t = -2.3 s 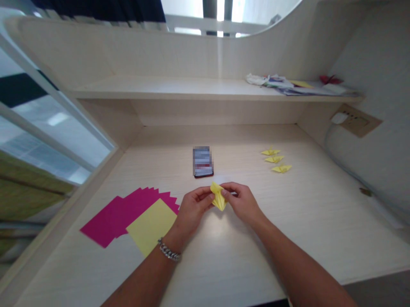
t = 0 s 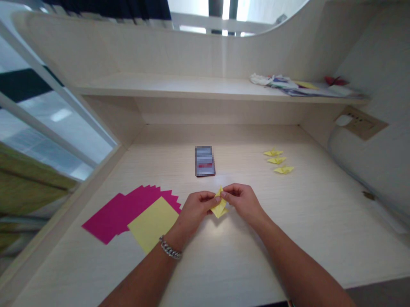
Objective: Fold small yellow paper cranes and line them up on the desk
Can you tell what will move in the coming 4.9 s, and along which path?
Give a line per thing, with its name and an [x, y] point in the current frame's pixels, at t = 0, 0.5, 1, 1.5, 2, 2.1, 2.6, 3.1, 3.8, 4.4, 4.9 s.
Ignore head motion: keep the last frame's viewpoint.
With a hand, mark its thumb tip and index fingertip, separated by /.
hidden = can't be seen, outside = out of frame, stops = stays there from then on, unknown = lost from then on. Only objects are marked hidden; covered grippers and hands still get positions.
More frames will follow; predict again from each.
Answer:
folded yellow origami paper: [219, 206] [219, 213] [219, 212] [221, 214] [221, 214] [221, 210] [220, 199] [220, 194] [219, 203] [223, 198] [222, 198]
left hand: [221, 200]/[222, 201] [224, 207]/[223, 208] [223, 207]/[222, 208] [226, 210]/[226, 212] [225, 207]/[225, 207] [224, 205]/[226, 205] [219, 195]/[221, 191] [220, 196]/[221, 188] [218, 196]/[218, 191] [223, 204]/[222, 197] [219, 195]/[218, 198]
right hand: [221, 195]/[220, 194] [224, 198]/[220, 193] [227, 189]/[225, 186] [223, 194]/[224, 190] [222, 196]/[223, 190] [223, 193]/[223, 188] [222, 194]/[221, 192] [219, 197]/[221, 190] [222, 196]/[222, 194] [222, 194]/[222, 192] [223, 192]/[223, 194]

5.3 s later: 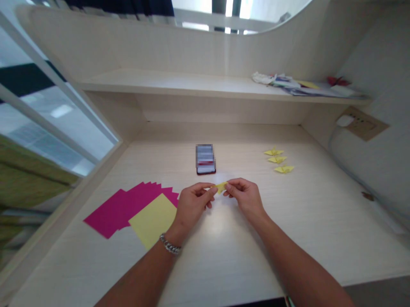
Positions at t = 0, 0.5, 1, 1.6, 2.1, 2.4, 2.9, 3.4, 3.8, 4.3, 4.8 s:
folded yellow origami paper: [220, 188] [217, 187] [217, 187] [218, 189] [218, 190] [217, 189] [218, 188] [216, 198] [214, 197] [211, 193] [214, 196]
left hand: [217, 189]/[215, 187] [217, 188]/[214, 184] [218, 190]/[215, 185] [217, 194]/[219, 187] [216, 193]/[219, 184] [213, 191]/[215, 179] [215, 191]/[215, 177] [218, 199]/[222, 191] [218, 193]/[220, 188] [216, 188]/[216, 188] [216, 191]/[218, 188]
right hand: [225, 185]/[225, 185] [222, 188]/[221, 186] [223, 189]/[220, 185] [223, 195]/[219, 191] [225, 188]/[223, 183] [224, 189]/[223, 182] [227, 186]/[224, 181] [225, 190]/[221, 189] [221, 189]/[219, 193] [220, 188]/[214, 185] [218, 193]/[215, 187]

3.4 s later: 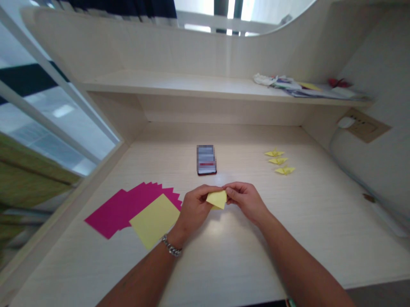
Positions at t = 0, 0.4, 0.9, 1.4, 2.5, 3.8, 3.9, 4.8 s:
left hand: [219, 199]/[223, 191] [219, 194]/[221, 189] [217, 189]/[217, 189] [217, 191]/[219, 188] [224, 199]/[223, 186] [220, 197]/[219, 185] [221, 197]/[219, 186] [221, 191]/[221, 191]

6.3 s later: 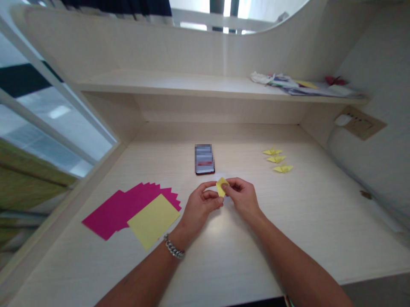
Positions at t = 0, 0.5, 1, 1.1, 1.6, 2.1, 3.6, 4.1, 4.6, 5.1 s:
folded yellow origami paper: [222, 188] [224, 185] [226, 182] [226, 182] [225, 184] [222, 188] [221, 193] [225, 194] [223, 198] [227, 193]
left hand: [224, 200]/[218, 185] [223, 199]/[224, 199] [220, 198]/[220, 201] [219, 193]/[221, 197] [222, 199]/[222, 203] [219, 194]/[218, 195] [222, 198]/[221, 199] [221, 196]/[222, 199] [221, 197]/[220, 201] [227, 192]/[225, 192]
right hand: [223, 186]/[222, 184] [228, 183]/[226, 180] [230, 180]/[229, 178] [230, 180]/[229, 179] [228, 182]/[228, 180] [223, 186]/[222, 185] [220, 191]/[221, 193] [221, 190]/[220, 191] [222, 190]/[222, 194] [226, 186]/[225, 186]

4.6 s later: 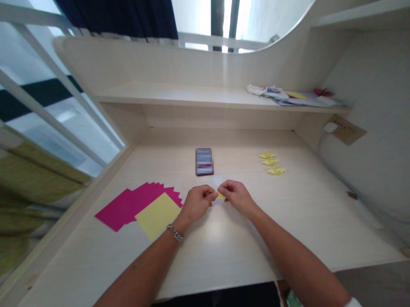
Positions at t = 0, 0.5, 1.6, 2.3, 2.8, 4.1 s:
folded yellow origami paper: [220, 196] [224, 191] [217, 188] stops
left hand: [218, 195]/[218, 199] [224, 190]/[222, 191] [216, 191]/[216, 184] [218, 196]/[218, 191] [217, 193]/[216, 186] [215, 190]/[216, 190]

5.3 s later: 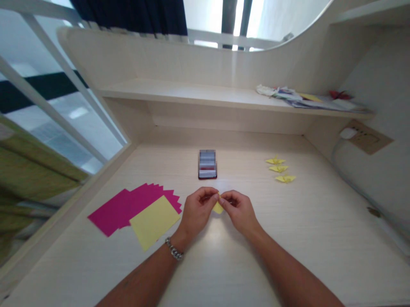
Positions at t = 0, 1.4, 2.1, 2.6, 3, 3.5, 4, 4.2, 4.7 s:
folded yellow origami paper: [218, 206] [217, 209] [219, 200] [217, 203] [219, 197] [221, 194] [221, 194] [222, 194] [223, 197]
right hand: [220, 200]/[219, 201] [218, 204]/[222, 197] [219, 207]/[223, 196] [218, 210]/[221, 198] [223, 199]/[222, 191] [224, 198]/[223, 188] [222, 200]/[225, 195] [222, 202]/[224, 197] [226, 198]/[224, 199]

